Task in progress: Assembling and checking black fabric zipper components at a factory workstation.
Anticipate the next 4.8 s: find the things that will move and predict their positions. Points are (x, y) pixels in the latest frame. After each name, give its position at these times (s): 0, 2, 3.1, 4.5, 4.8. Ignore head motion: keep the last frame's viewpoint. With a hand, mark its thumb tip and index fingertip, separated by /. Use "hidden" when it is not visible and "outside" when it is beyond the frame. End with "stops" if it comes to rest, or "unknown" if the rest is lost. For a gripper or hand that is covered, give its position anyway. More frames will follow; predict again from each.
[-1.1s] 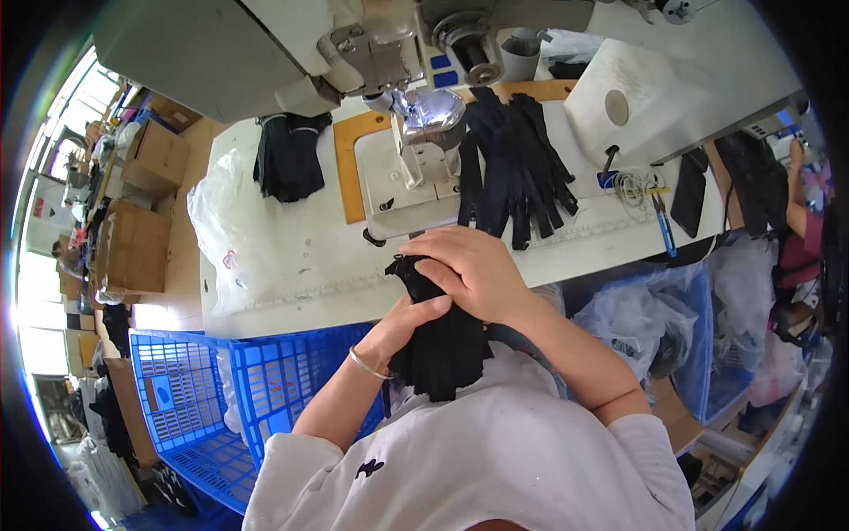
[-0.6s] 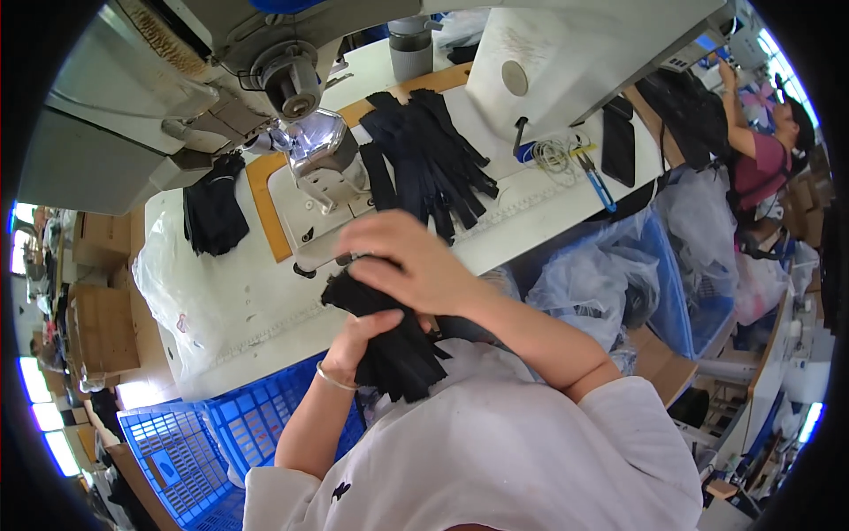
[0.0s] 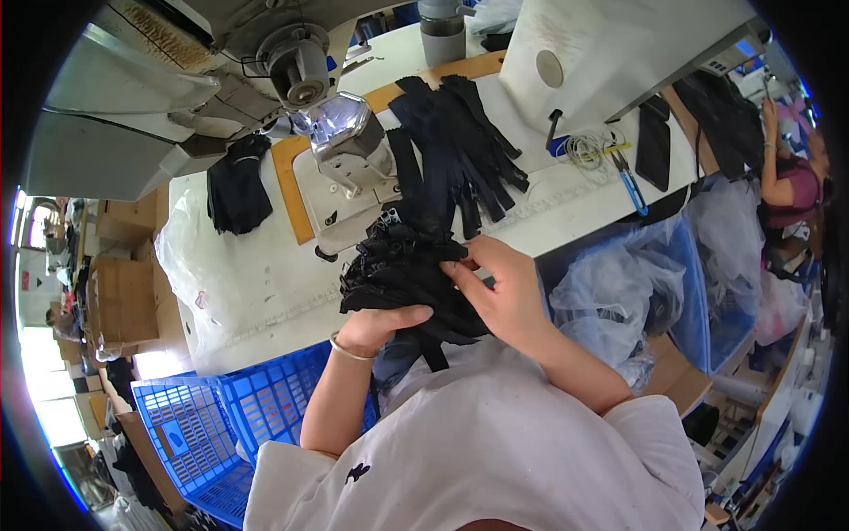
bundle of black zippers: (409, 284) (454, 290) (441, 302) (370, 380) (370, 365)
pale rubber band: hidden (557, 143) (509, 278) (437, 360) (359, 379)
left hand: (424, 318)/(433, 256) (481, 307)/(491, 270) (433, 334)/(444, 282) (372, 400)/(357, 364) (373, 388)/(362, 367)
right hand: (450, 264)/(466, 268) (563, 140)/(554, 138) (524, 248)/(501, 239) (457, 300)/(404, 291) (418, 434)/(368, 397)

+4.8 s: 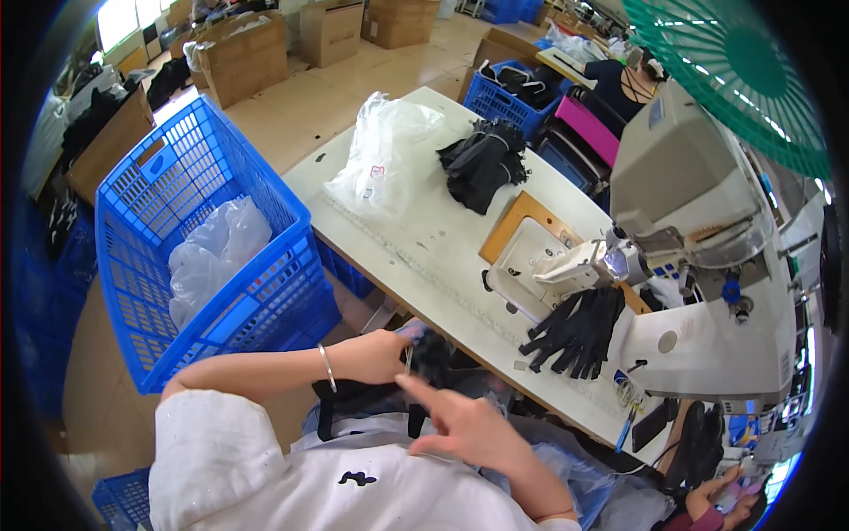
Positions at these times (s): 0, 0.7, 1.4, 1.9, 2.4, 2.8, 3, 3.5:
bundle of black zippers: (430, 361) (509, 290) (518, 182) (545, 199) (527, 273) (484, 320) (465, 295) (419, 344)
bundle of black zippers: (482, 170) (492, 181) (481, 191) (510, 215) (480, 263) (430, 314) (406, 282) (402, 280)
white plastic bag: (382, 157) (382, 157) (382, 157) (423, 26) (404, 179) (396, 185) (407, 185) (376, 209)
pale rubber band: (409, 358) (529, 272) hidden hidden (534, 247) (486, 299) hidden hidden
left hand: (416, 375)/(416, 355) (521, 150)/(500, 121) (406, 103)/(390, 85) (417, 39)/(409, 34) (385, 238)/(373, 217) (353, 188)/(361, 182) (377, 191)/(383, 184) (417, 294)/(437, 279)
right hand: (422, 436)/(424, 378) (535, 275)/(525, 267) (505, 168)/(506, 175) (541, 190)/(543, 190) (550, 263)/(517, 244) (506, 310)/(469, 276) (439, 314)/(441, 271) (404, 296)/(420, 264)

